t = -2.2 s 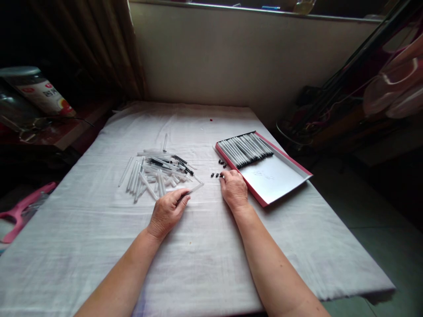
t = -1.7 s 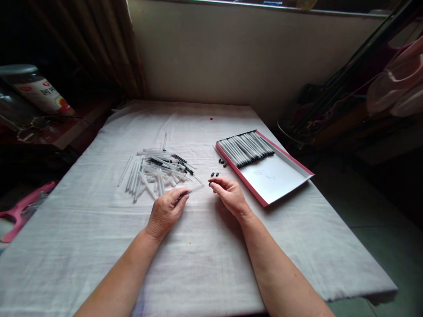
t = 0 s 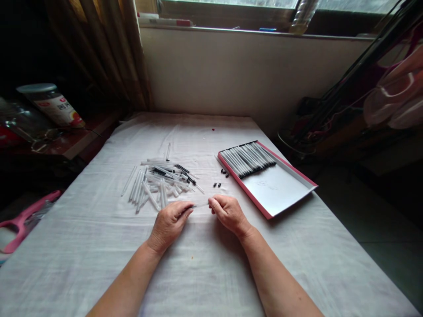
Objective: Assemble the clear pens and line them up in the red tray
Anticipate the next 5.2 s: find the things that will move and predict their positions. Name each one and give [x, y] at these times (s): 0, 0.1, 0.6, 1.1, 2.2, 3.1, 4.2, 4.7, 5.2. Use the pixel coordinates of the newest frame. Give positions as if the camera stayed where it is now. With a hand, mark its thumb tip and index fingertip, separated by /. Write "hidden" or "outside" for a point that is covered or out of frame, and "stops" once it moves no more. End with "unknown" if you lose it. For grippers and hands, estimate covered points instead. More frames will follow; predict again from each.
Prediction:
clear pen barrel: [197, 205] [197, 206] [197, 204] [197, 206] [198, 203] [197, 202] [208, 201] [218, 201] [210, 198]
clear pen cap: hidden hidden hidden hidden hidden hidden hidden [172, 189] [183, 192]
left hand: [191, 210]/[195, 206] [191, 210]/[195, 206] [190, 209]/[194, 204] [190, 209]/[194, 204] [188, 207]/[190, 207] [188, 207]/[189, 209] [173, 192]/[173, 188] [180, 187]/[178, 184] [183, 192]/[179, 191]
right hand: [209, 199]/[211, 212] [210, 198]/[213, 214] [211, 201]/[208, 200] [211, 201]/[210, 204] [213, 198]/[212, 198] [216, 195]/[216, 194] [214, 198]/[211, 199] [217, 194]/[214, 196] [214, 197]/[212, 203]

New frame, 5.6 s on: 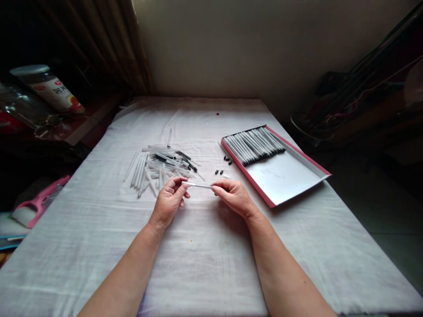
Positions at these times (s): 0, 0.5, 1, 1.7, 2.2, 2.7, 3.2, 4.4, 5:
clear pen barrel: [201, 186] [202, 187] [200, 185] [272, 133] [268, 135] [271, 137] stops
black ink refill: hidden hidden hidden hidden hidden hidden hidden [197, 166] [209, 160]
left hand: [190, 184]/[187, 180] [195, 188]/[193, 187] [194, 185]/[192, 184] [193, 184]/[193, 181] [193, 182]/[193, 182] [170, 174]/[181, 187] [154, 172]/[172, 182] [172, 178]/[175, 171] [173, 179]/[176, 173]
right hand: [212, 188]/[209, 189] [211, 191]/[207, 191] [210, 190]/[205, 191] [274, 139]/[276, 139] [271, 139]/[269, 137] [196, 164]/[194, 165] [180, 164]/[181, 164] [198, 161]/[198, 160] [223, 162]/[224, 162]

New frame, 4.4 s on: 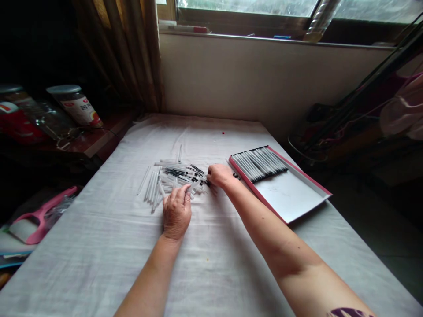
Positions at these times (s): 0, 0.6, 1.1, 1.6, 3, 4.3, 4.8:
clear pen barrel: hidden hidden [187, 191] [194, 191] [212, 192] [218, 200] [218, 201]
black pen tip: [231, 188] [231, 188] [231, 188] [231, 188] [233, 189] [231, 198] [233, 200]
black ink refill: [207, 181] [224, 177] [224, 184] [223, 184] hidden hidden hidden
left hand: [188, 193]/[190, 186] [188, 194]/[191, 188] [189, 194]/[193, 188] [191, 195]/[196, 188] [204, 201]/[206, 194] [207, 206]/[212, 201] [207, 206]/[211, 202]
right hand: [209, 177]/[208, 175] [238, 180]/[237, 179] [239, 180]/[238, 182] [236, 180]/[233, 182] [233, 190]/[231, 190] [233, 199]/[229, 200] [232, 200]/[228, 196]

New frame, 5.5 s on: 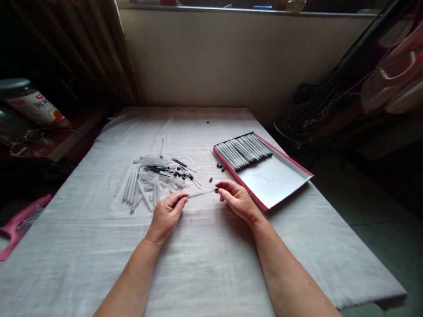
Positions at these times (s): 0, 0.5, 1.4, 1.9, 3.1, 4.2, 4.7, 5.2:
clear pen barrel: [200, 193] [200, 195] [200, 194] [199, 193] [196, 195] [209, 194] [199, 203] [197, 203]
clear pen cap: hidden hidden hidden hidden hidden hidden [170, 190] [181, 195]
left hand: [185, 199]/[188, 196] [185, 199]/[189, 197] [185, 199]/[189, 197] [187, 200]/[187, 194] [187, 199]/[187, 198] [176, 195]/[178, 189] [170, 189]/[167, 190] [181, 193]/[182, 191]
right hand: [217, 189]/[214, 187] [216, 191]/[216, 197] [216, 193]/[214, 190] [218, 189]/[217, 191] [217, 187]/[217, 191] [215, 196]/[211, 194] [209, 203]/[206, 205] [207, 203]/[201, 204]

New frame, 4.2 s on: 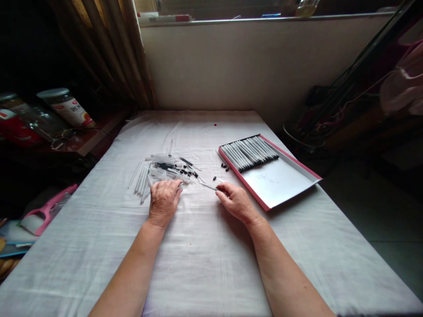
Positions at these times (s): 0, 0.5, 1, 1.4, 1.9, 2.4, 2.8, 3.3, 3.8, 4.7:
clear pen barrel: [209, 187] [199, 193] [198, 192] [204, 196] [204, 197] [202, 196] [200, 193] [269, 142] [264, 142] [262, 146]
clear pen cap: hidden [176, 184] [185, 189] [192, 197] [194, 199] [192, 199] [188, 194] hidden hidden hidden
left hand: [181, 189]/[183, 184] [175, 182]/[173, 184] [185, 186]/[187, 185] [197, 198]/[198, 196] [197, 201]/[197, 199] [196, 200]/[196, 199] [194, 195]/[194, 189] [189, 188]/[192, 192] [189, 189]/[192, 190] [185, 194]/[190, 191]
right hand: [217, 192]/[214, 190] [211, 198]/[208, 200] [209, 198]/[204, 199] [217, 198]/[214, 198] [216, 198]/[217, 201] [214, 199]/[215, 202] [214, 197]/[213, 200] [277, 147]/[277, 146] [267, 147]/[267, 147] [192, 172]/[194, 169]

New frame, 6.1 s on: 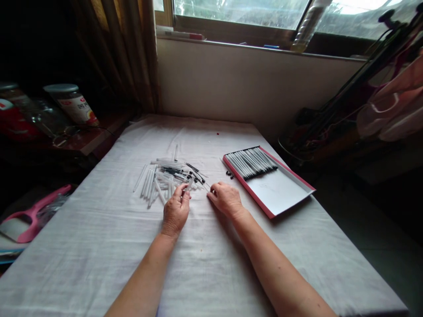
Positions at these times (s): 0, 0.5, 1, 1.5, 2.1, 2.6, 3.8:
clear pen barrel: [186, 188] [193, 192] [194, 192] [202, 196] [209, 196] [207, 194] [212, 198]
black pen tip: [221, 185] [221, 185] [221, 185] [221, 185] [221, 185] [224, 184] [224, 193]
black ink refill: [205, 188] [216, 185] [230, 186] [216, 193] hidden hidden hidden
left hand: [187, 192]/[188, 185] [194, 197]/[197, 191] [192, 196]/[196, 189] [200, 201]/[204, 195] [202, 203]/[205, 197] [200, 200]/[203, 195] [203, 204]/[206, 199]
right hand: [209, 192]/[211, 192] [228, 186]/[228, 186] [248, 182]/[249, 180] [227, 190]/[226, 187] [222, 192]/[221, 186] [223, 187]/[220, 186] [226, 194]/[221, 193]

